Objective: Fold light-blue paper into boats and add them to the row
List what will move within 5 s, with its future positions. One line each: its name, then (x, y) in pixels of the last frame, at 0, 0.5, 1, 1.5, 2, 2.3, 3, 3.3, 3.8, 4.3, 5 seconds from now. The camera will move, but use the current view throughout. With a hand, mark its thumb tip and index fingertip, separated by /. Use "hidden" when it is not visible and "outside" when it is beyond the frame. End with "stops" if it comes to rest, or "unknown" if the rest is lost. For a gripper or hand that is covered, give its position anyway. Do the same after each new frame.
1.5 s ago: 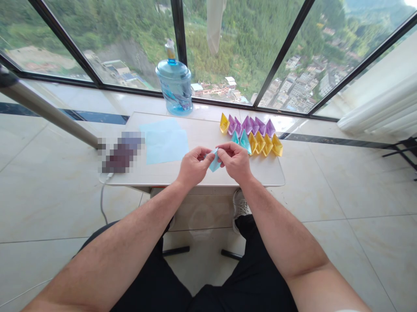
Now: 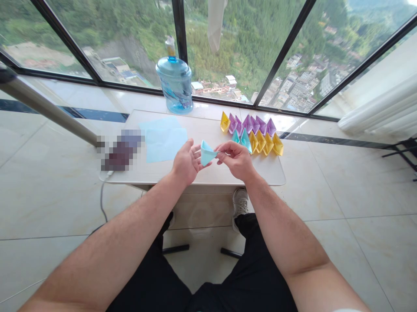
folded light-blue paper: (208, 153) (209, 155) (205, 143) (214, 156) (213, 159) (214, 161) stops
left hand: (194, 138)/(206, 144) (206, 152)/(214, 149) (194, 146)/(196, 136) (212, 154)/(208, 153) (210, 148)/(208, 153) (215, 152)/(212, 156) (217, 154)/(214, 158) (217, 153)/(214, 159) (214, 153)/(210, 161) (212, 154)/(210, 161) (216, 159)/(213, 162)
right hand: (215, 154)/(219, 154) (216, 152)/(221, 153) (221, 147)/(225, 149) (218, 152)/(217, 154) (218, 156)/(222, 159) (217, 154)/(216, 152) (214, 157)/(214, 153) stops

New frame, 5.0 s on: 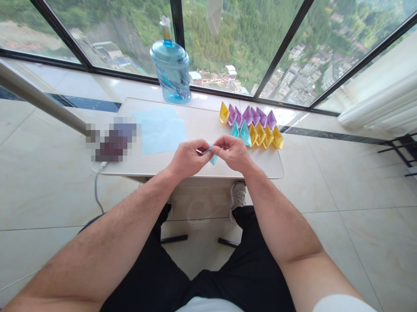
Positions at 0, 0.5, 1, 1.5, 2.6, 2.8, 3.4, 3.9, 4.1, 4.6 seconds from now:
folded light-blue paper: (213, 155) (212, 151) (215, 145) (214, 148) (209, 157) stops
left hand: (215, 151)/(212, 154) (210, 147)/(209, 150) (208, 145)/(207, 146) (207, 145)/(205, 149) (215, 144)/(210, 141) (215, 145)/(211, 142) (212, 143)/(211, 142) (212, 144)/(210, 143) stops
right hand: (210, 148)/(213, 149) (217, 149)/(219, 152) (225, 144)/(227, 148) (222, 145)/(225, 151) (209, 147)/(217, 154) (208, 148)/(217, 154) (208, 149)/(216, 155) (211, 149)/(214, 156) (210, 149)/(212, 153) (212, 150)/(210, 149)

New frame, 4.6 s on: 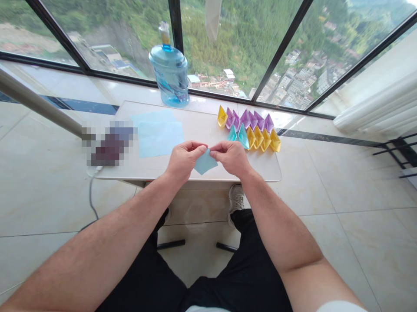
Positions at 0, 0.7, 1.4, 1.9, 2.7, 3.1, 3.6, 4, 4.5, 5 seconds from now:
folded light-blue paper: (205, 162) (205, 163) (204, 163) (202, 165) (206, 165) (209, 168) (211, 155) (201, 132) (209, 134) (200, 144)
left hand: (209, 147)/(206, 147) (209, 148)/(205, 147) (210, 149)/(205, 148) (207, 148)/(199, 145) (207, 148)/(195, 147) (210, 154)/(207, 149) (206, 153)/(201, 155) (198, 139)/(193, 144) (208, 141)/(203, 147) (208, 142)/(204, 140)
right hand: (210, 153)/(208, 152) (208, 153)/(210, 154) (206, 152)/(211, 155) (204, 157)/(208, 154) (207, 154)/(209, 149) (210, 157)/(212, 161) (211, 150)/(211, 143) (207, 148)/(212, 130) (212, 136)/(215, 144) (201, 148)/(209, 155)

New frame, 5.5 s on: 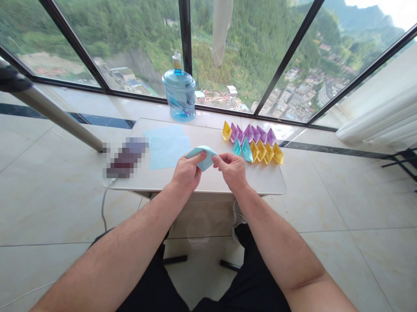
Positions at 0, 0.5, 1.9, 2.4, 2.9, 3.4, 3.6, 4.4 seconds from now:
folded light-blue paper: (204, 157) (206, 159) (210, 162) (211, 164) (208, 161) (208, 160) (211, 164) (217, 172)
left hand: (209, 152)/(205, 152) (214, 156)/(210, 155) (224, 166)/(213, 165) (226, 167)/(214, 165) (220, 162)/(207, 161) (219, 160)/(206, 159) (223, 166)/(211, 162) (224, 178)/(222, 158)

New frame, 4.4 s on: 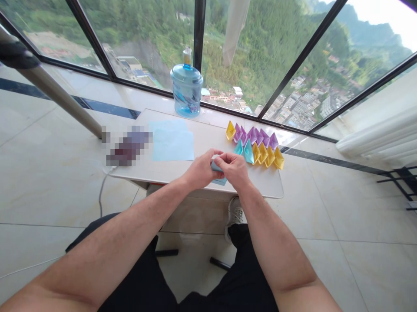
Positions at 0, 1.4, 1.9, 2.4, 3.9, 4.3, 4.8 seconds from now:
folded light-blue paper: (218, 169) (209, 157) (217, 159) (218, 156) (217, 152) stops
left hand: (224, 176)/(224, 156) (217, 159)/(211, 153) (213, 157)/(212, 155) (214, 154)/(213, 148) (209, 152)/(208, 150) stops
right hand: (215, 159)/(215, 164) (213, 160)/(219, 165) (223, 155)/(228, 149) (225, 156)/(230, 156) (225, 158)/(220, 153) (228, 158)/(223, 151) (229, 159)/(223, 149)

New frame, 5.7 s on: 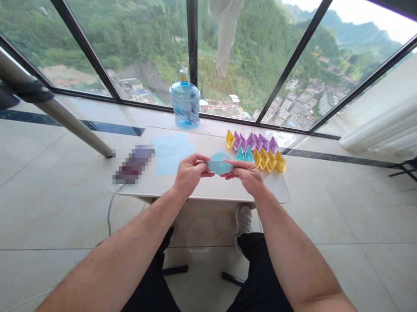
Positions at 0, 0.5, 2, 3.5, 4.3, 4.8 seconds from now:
left hand: (213, 163)/(210, 162) (209, 165)/(207, 163) (217, 165)/(210, 161) (218, 163)/(212, 168) (213, 159)/(211, 168) (220, 167)/(212, 172)
right hand: (230, 170)/(223, 162) (230, 170)/(226, 168) (226, 163)/(225, 168) (220, 165)/(224, 170) stops

